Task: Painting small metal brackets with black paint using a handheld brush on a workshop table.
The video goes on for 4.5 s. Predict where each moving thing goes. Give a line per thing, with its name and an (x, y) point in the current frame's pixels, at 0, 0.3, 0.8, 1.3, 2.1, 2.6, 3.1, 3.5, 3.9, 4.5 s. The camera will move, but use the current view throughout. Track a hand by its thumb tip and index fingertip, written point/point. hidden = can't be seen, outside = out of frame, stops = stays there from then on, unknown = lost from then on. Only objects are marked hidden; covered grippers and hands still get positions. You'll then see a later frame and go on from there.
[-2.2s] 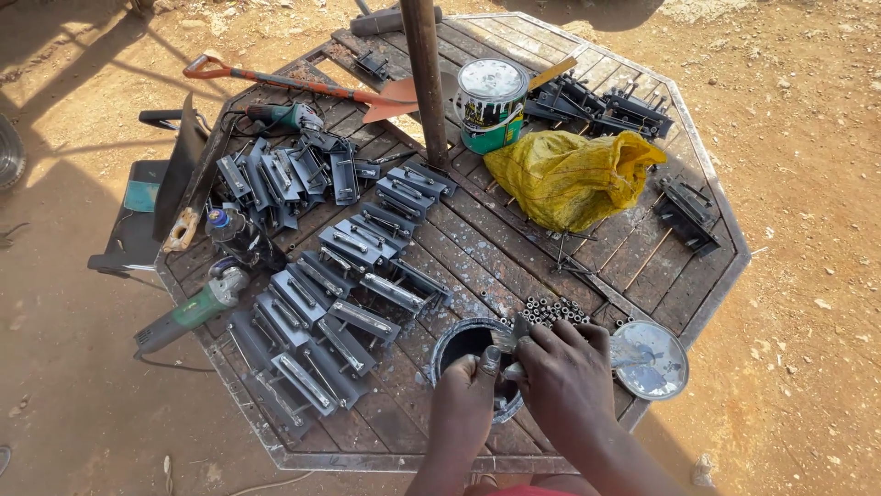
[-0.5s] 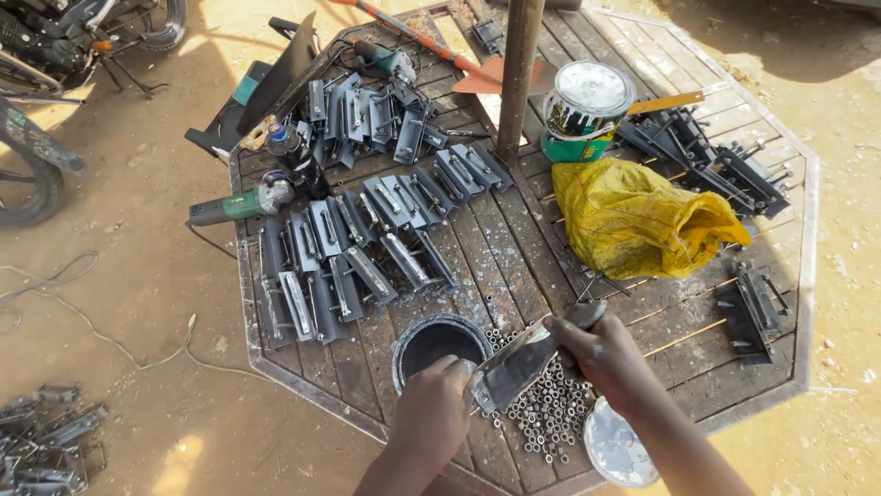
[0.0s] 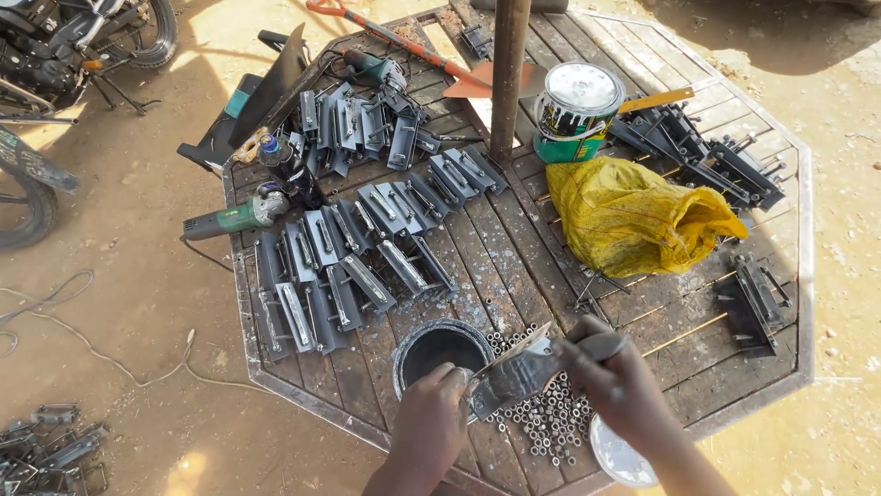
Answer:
paint brush: (562, 358) (612, 335) (567, 358) (530, 364) (503, 355) (564, 329) (597, 322) (584, 339) (607, 346) (610, 344)
metal angle bracket: (509, 369) (503, 381) (491, 371) (485, 353) (479, 356) (484, 356) (484, 360) (491, 367) (487, 361) (484, 358)
left hand: (464, 400)/(464, 388) (454, 408)/(454, 381) (450, 391)/(448, 388) (450, 367)/(454, 389) (439, 363)/(433, 390) (431, 364)/(422, 353) (435, 362)/(442, 365) (440, 364)/(443, 366) (435, 361)/(430, 349) (427, 358)/(439, 354)
right hand: (557, 357)/(563, 373) (607, 328)/(610, 350) (584, 363)/(584, 376) (536, 388)/(528, 359) (518, 372)/(503, 354) (590, 342)/(573, 326) (603, 335)/(590, 321) (596, 357)/(581, 333) (618, 365)/(601, 340) (635, 368)/(618, 341)

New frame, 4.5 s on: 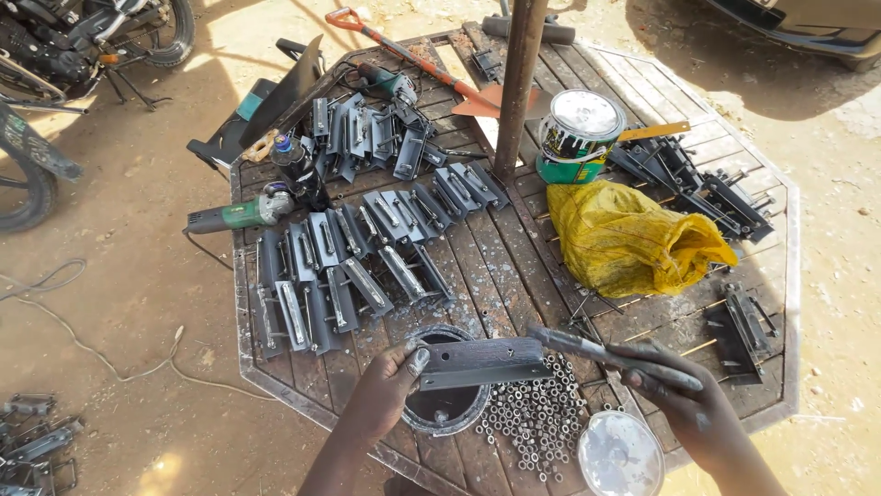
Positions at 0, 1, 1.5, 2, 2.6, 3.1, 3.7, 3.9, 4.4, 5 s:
paint brush: (606, 355) (553, 343) (529, 340) (579, 333) (575, 338) (591, 341) (529, 368) (571, 346) (597, 311) (639, 318)
metal angle bracket: (482, 362) (492, 367) (496, 365) (487, 351) (489, 358) (498, 361) (480, 326) (471, 318) (482, 308) (476, 329)
left hand: (426, 359)/(437, 356) (445, 360)/(451, 356) (444, 359)/(459, 359) (433, 349)/(446, 357) (439, 376)/(445, 378) (438, 376)/(447, 378) (444, 366)/(444, 375) (439, 365)/(435, 375) (455, 365)/(456, 381) (428, 351)/(427, 371)
right hand: (630, 380)/(614, 353) (581, 354)/(562, 352) (556, 342)/(539, 334) (595, 343)/(585, 336) (602, 353)/(584, 341) (608, 348)/(596, 339) (549, 382)/(532, 357) (595, 368)/(577, 357) (615, 338)/(608, 316) (659, 336)/(648, 328)

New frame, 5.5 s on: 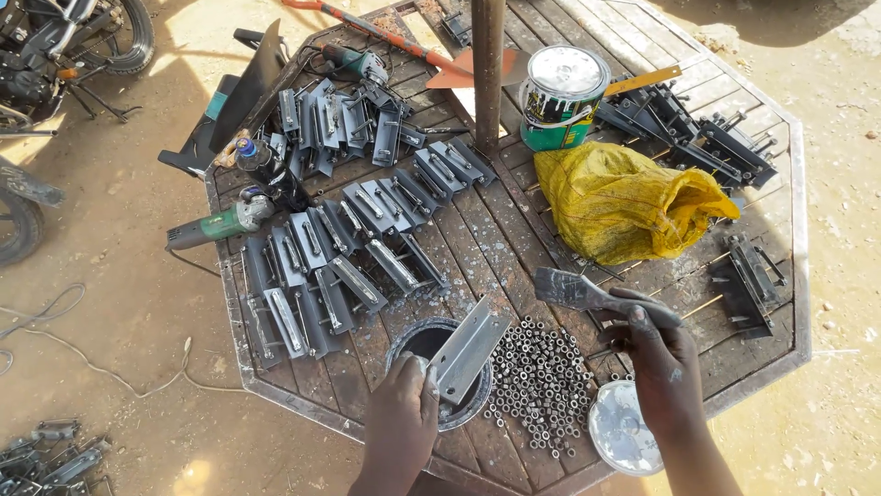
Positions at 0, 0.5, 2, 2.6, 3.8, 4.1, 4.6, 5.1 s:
paint brush: (599, 298) (546, 334) (449, 354) (473, 404) stops
metal angle bracket: (468, 350) (446, 378) (383, 373) (407, 374) (426, 342) (428, 327) (436, 331) (445, 352)
metal bar with two bolts: (580, 278) (580, 278) (580, 278) (580, 278) (580, 278) (583, 271) (537, 285) (494, 349)
left hand: (427, 378)/(425, 389) (399, 418)/(401, 414) (360, 402)/(377, 409) (401, 385)/(412, 407) (395, 309)/(403, 314) (392, 298)/(401, 302) (394, 303)/(405, 304) (403, 315)/(411, 318)
right hand: (630, 317)/(612, 297) (582, 335)/(563, 336) (462, 445)/(451, 393) (411, 398)/(423, 390) (592, 291)/(596, 297) (575, 282)/(578, 287) (542, 309)/(531, 311) (506, 370)/(492, 362)

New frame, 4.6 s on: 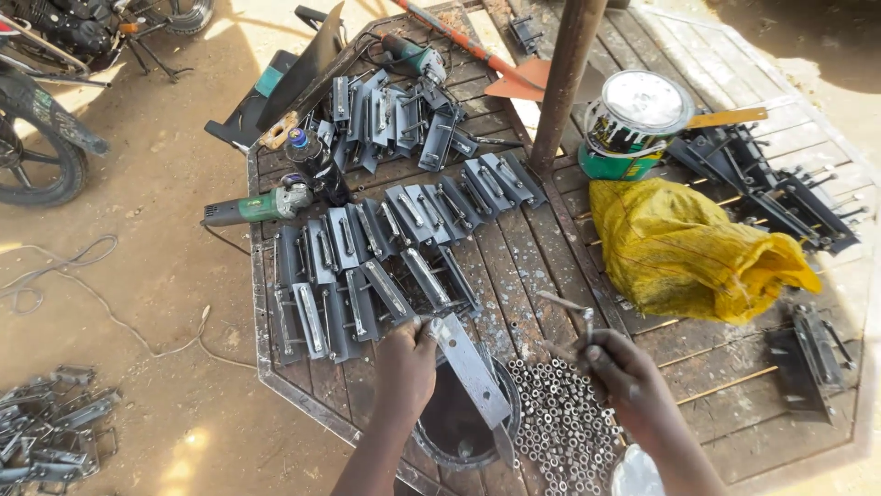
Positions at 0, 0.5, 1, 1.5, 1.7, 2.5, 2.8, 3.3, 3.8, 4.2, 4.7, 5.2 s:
metal angle bracket: (471, 369) (480, 397) (486, 403) (489, 404) (490, 406) (491, 413) (497, 417) (512, 421) (481, 399) (491, 380) (502, 395) (504, 395)
metal bar with two bolts: (588, 338) (536, 407) (545, 410) (538, 417) (535, 413) (537, 414) (521, 420) (513, 422) (472, 401) (482, 381) (497, 394) (495, 395)
metal bar with two bolts: (637, 397) (637, 397) (637, 397) (637, 397) (637, 397) (637, 397) (637, 397) (637, 397) (635, 357) (639, 363) (624, 370) (609, 361)
left hand: (431, 332)/(441, 333) (441, 350)/(448, 354) (449, 355)/(457, 365) (452, 355)/(461, 364) (457, 356)/(460, 380) (457, 362)/(457, 381) (469, 366)/(469, 382) (471, 377)/(475, 374) (442, 350)/(449, 360) (448, 335)/(454, 334) (470, 341)/(480, 352) (468, 337)/(478, 344)
right hand: (589, 364)/(576, 362) (544, 429)/(529, 417) (553, 430)/(536, 424) (545, 441)/(531, 429) (543, 439)/(529, 425) (546, 433)/(530, 422) (529, 443)/(523, 422) (560, 407)/(574, 396) (652, 386)/(663, 388) (661, 377)/(660, 383) (620, 398)/(630, 400) (606, 383)/(588, 376)

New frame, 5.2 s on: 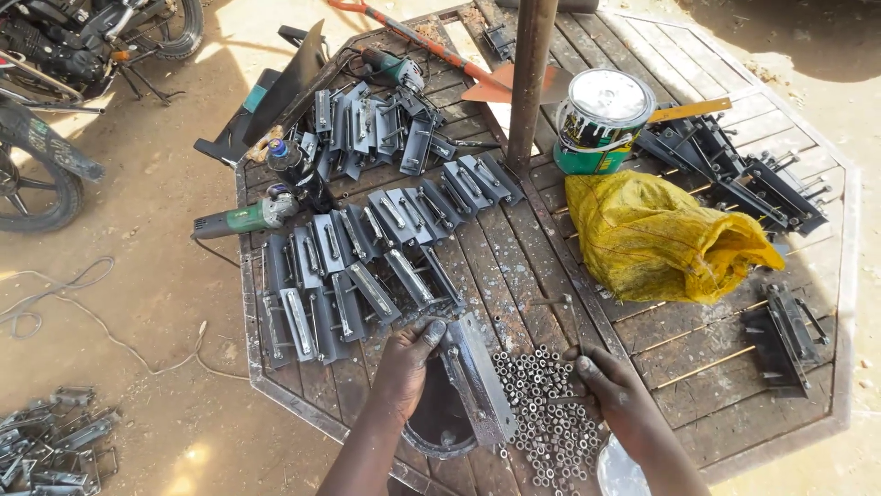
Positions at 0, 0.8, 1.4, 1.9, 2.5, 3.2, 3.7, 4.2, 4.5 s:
paint brush: (478, 436) (478, 436) (478, 436) (478, 436) (478, 436) (478, 436) (478, 436) (470, 402) (475, 398)
metal angle bracket: (476, 382) (474, 384) (478, 390) (489, 397) (501, 386) (501, 373) (487, 353) (405, 336) (386, 345)
metal bar with two bolts: (467, 382) (462, 384) (469, 390) (473, 394) hidden hidden hidden (399, 337) (379, 348)
metal bar with two bolts: (578, 344) (526, 359) (504, 383) (500, 385) (511, 385) hidden hidden (415, 349) (396, 352)
left hand: (441, 328)/(450, 334) (445, 327)/(453, 346) (455, 334)/(461, 348) (472, 337)/(476, 352) (473, 365)/(460, 346) (509, 405)/(498, 370) (494, 378)/(475, 346) (418, 336)/(380, 346) (398, 340)/(386, 365)
right hand: (578, 367)/(561, 361) (531, 403)/(517, 384) (531, 395)/(514, 371) (482, 416)/(511, 377) (512, 419)/(527, 383) (507, 393)/(513, 367) (503, 359)/(488, 339) (473, 420)/(507, 397) (483, 438)/(496, 404)

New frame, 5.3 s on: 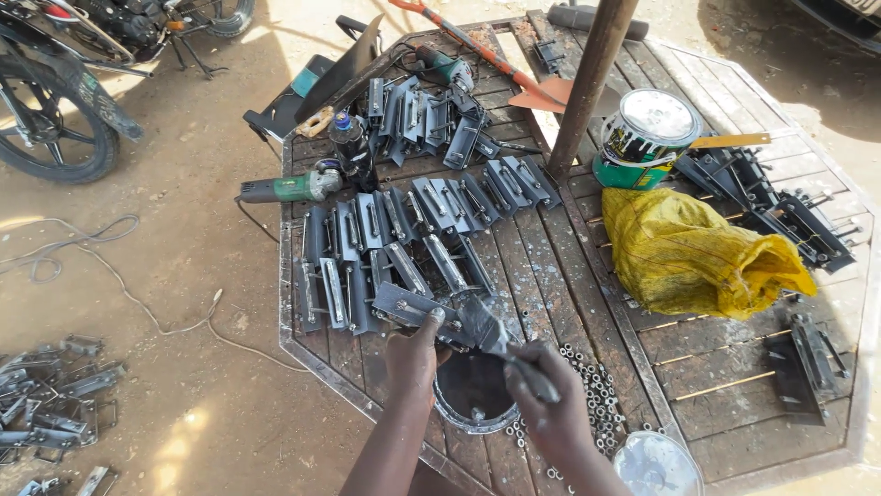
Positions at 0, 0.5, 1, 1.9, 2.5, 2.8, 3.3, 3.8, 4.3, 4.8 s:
paint brush: (509, 354) (518, 368) (525, 359) (596, 371) (611, 387) (607, 391) (591, 400) (544, 365) (512, 365) (515, 380)
metal angle bracket: (424, 316) (429, 315) (430, 314) (453, 356) (450, 353) (459, 369) (467, 374) (432, 357) (424, 360) (525, 257)
metal bar with two bolts: (417, 318) (425, 318) (424, 316) (471, 362) (460, 351) (474, 370) (489, 380) (449, 341) (444, 363) (514, 267)
metal bar with two bolts: (440, 314) (444, 315) (446, 314) (411, 338) (397, 324) (411, 345) (425, 352) (430, 364) (424, 363) (528, 255)
left hand: (437, 311)/(420, 330) (439, 309)/(406, 327) (441, 310)/(417, 324) (461, 390)/(438, 334) (464, 389)/(456, 346) (465, 398)/(451, 348) (471, 405)/(458, 353) (452, 369)/(422, 348) (438, 365)/(389, 346) (502, 249)/(521, 238)
right hand: (515, 379)/(517, 362) (517, 391)/(516, 384) (527, 378)/(526, 373) (637, 359)/(625, 368) (659, 385)/(642, 381) (647, 379)/(636, 388) (641, 389)/(628, 393) (552, 398)/(541, 373) (515, 431)/(515, 374) (598, 414)/(603, 396)

